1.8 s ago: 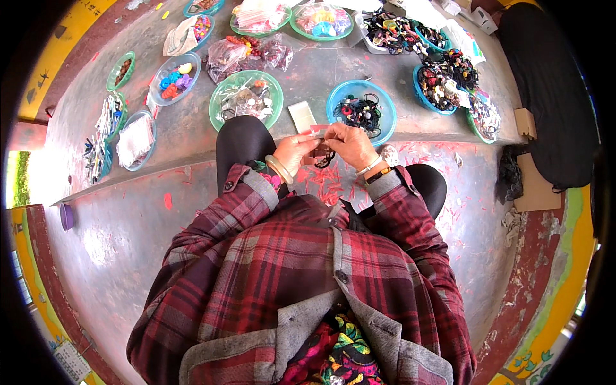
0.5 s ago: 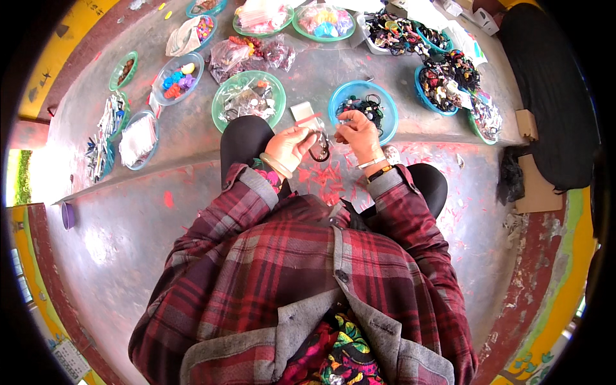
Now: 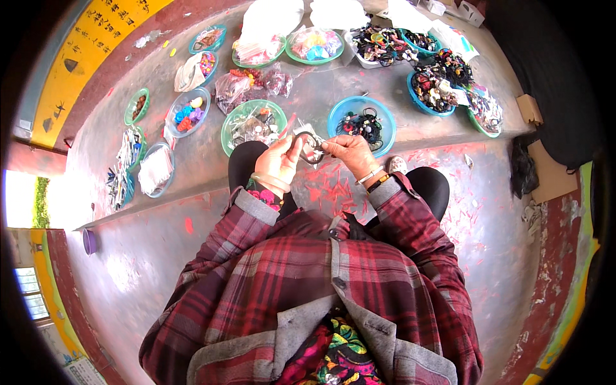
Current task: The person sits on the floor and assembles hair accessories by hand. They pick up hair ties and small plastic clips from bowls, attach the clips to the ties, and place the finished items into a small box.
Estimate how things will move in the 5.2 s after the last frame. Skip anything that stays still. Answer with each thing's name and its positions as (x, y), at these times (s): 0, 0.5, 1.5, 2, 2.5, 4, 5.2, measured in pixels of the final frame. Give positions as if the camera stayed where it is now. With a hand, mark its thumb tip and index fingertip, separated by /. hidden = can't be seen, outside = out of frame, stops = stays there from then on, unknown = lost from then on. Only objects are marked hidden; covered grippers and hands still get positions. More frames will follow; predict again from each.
clear plastic bag with black hair tie: (308, 146) (309, 147) (320, 167) (323, 173) (318, 183) (322, 180) (326, 175)
left hand: (286, 138)/(292, 132) (287, 137)/(292, 134) (313, 153)/(320, 150) (321, 166)/(329, 165) (320, 174)/(328, 174) (326, 176)/(332, 175) (323, 173)/(330, 168)
right hand: (326, 145)/(323, 146) (327, 150)/(327, 154) (329, 153)/(324, 148) (328, 167)/(327, 161) (323, 182)/(326, 171) (326, 174)/(329, 169) (332, 164)/(332, 164)

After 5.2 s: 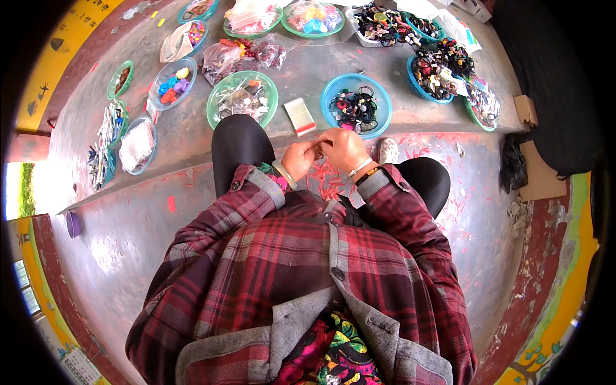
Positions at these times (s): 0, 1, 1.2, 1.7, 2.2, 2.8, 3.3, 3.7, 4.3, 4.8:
clear plastic bag with black hair tie: (319, 153) (316, 148) (310, 147) (299, 142) (303, 145) (303, 146) (302, 147) (300, 149) (307, 152) (312, 153)
left hand: (314, 150)/(322, 145) (312, 139)/(322, 139) (305, 134)/(314, 134) (291, 127)/(299, 127) (297, 129)/(304, 130) (296, 129)/(304, 131) (297, 130)/(303, 131) (295, 134)/(301, 135) (300, 133)/(309, 135) (299, 132)/(311, 133)
right hand: (326, 142)/(325, 142) (332, 134)/(332, 134) (338, 129)/(338, 130) (344, 143)/(344, 143) (336, 160)/(337, 151) (338, 159)/(335, 152) (339, 131)/(334, 143) (485, 155)/(461, 143) (470, 188)/(462, 184) (319, 145)/(320, 139)

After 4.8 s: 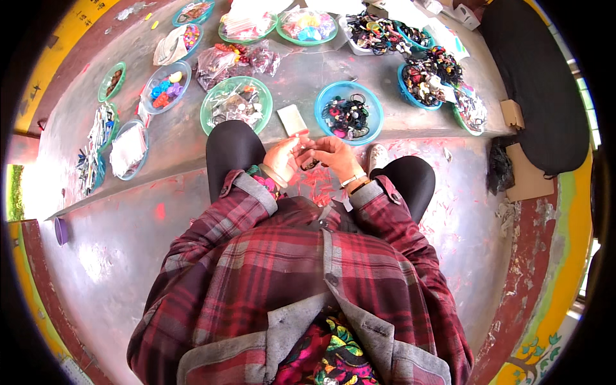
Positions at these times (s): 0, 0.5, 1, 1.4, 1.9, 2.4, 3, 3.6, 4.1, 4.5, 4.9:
clear plastic bag with black hair tie: (308, 159) (316, 161) (316, 164) (317, 165) (316, 163) (317, 160) (316, 161) (317, 161) (305, 153) (316, 161) (319, 167)
left hand: (295, 138)/(306, 139) (303, 140)/(313, 142) (312, 148)/(317, 148) (310, 147)/(318, 148) (308, 145)/(316, 141) (303, 136)/(313, 133) (310, 145)/(315, 145) (312, 145)/(318, 146) (292, 134)/(302, 135) (309, 145)/(314, 145) (319, 157)/(320, 156)
right hand: (315, 151)/(315, 145) (325, 147)/(328, 149) (326, 149)/(325, 149) (329, 149)/(325, 145) (330, 148)/(326, 143) (333, 148)/(329, 146) (333, 145)/(328, 143) (325, 148)/(325, 149) (347, 135)/(347, 137) (329, 149)/(328, 148) (329, 154)/(329, 154)

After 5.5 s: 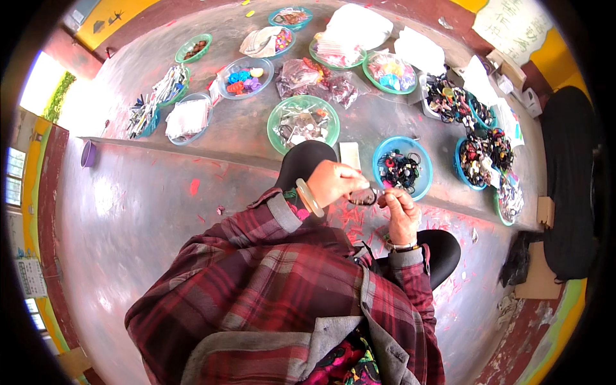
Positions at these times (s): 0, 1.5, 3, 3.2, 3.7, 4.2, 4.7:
clear plastic bag with black hair tie: (362, 195) hidden (300, 110) stops
stack of clear plastic bags with red strips: (349, 157) (349, 157) (347, 162) (353, 152) (353, 192) (352, 197) (357, 200)
left hand: (361, 181)/(362, 182) (326, 119)/(334, 116) (332, 184)/(335, 185) (327, 161)/(326, 159) (358, 182)/(365, 181) (363, 196)/(367, 190) (361, 201)/(369, 190)
right hand: (388, 196)/(384, 194) (429, 173)/(421, 174) (351, 168)/(350, 171) (359, 162)/(358, 165) (372, 198)/(371, 199) (369, 193)/(369, 198) (373, 192)/(372, 194)

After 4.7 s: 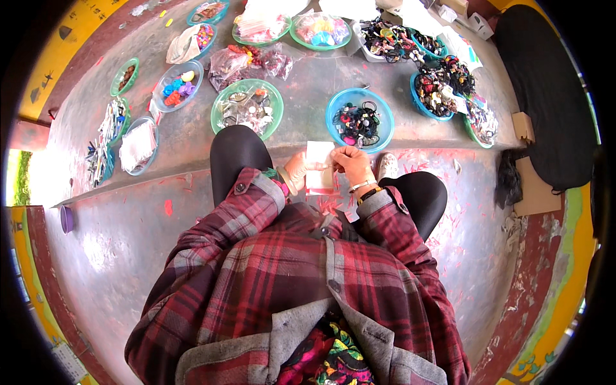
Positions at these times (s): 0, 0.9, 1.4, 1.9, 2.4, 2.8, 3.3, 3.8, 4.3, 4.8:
stack of clear plastic bags with red strips: (320, 167) (319, 169) (320, 179) (305, 140) (301, 125) stops
empty clear plastic bag with red strip: hidden (323, 163) (326, 165) (336, 153) (329, 140) (315, 136) (329, 141) stops
left hand: (324, 166)/(329, 152) (323, 173)/(331, 158) (326, 181)/(336, 166) (305, 140)/(302, 134) (330, 145)/(335, 142) (310, 138)/(315, 140) (320, 149)/(322, 149) stops
right hand: (334, 154)/(333, 156) (330, 161)/(329, 157) (341, 150)/(340, 149) (352, 145)/(349, 147) (350, 142)/(349, 140) (335, 147)/(334, 145) (340, 149)/(335, 151) (334, 155)/(332, 156) (333, 157)/(333, 157) (331, 159)/(333, 159)

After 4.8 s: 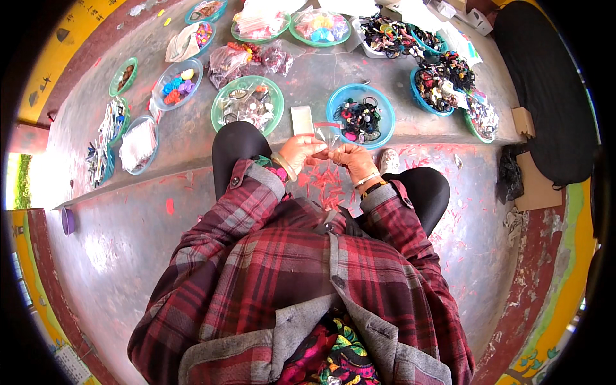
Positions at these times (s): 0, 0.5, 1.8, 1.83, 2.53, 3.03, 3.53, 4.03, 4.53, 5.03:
empty clear plastic bag with red strip: (327, 138) (327, 141) (322, 137) (322, 138) (324, 149) stops
left hand: (321, 144)/(324, 144) (324, 146)/(319, 150) (319, 142)/(322, 139) (318, 142)/(321, 139) (323, 147)/(327, 145) (325, 149)/(331, 148) (325, 160)/(331, 150) (318, 147)/(321, 145) (315, 138)/(318, 137) (319, 139)/(324, 138)
right hand: (332, 154)/(334, 155) (330, 156)/(328, 155) (333, 154)/(339, 149) (335, 151)/(341, 144) (331, 157)/(328, 148) (333, 155)/(333, 152) (331, 157)/(334, 156) (342, 146)/(342, 145) (341, 142)/(334, 144) (336, 147)/(332, 151)

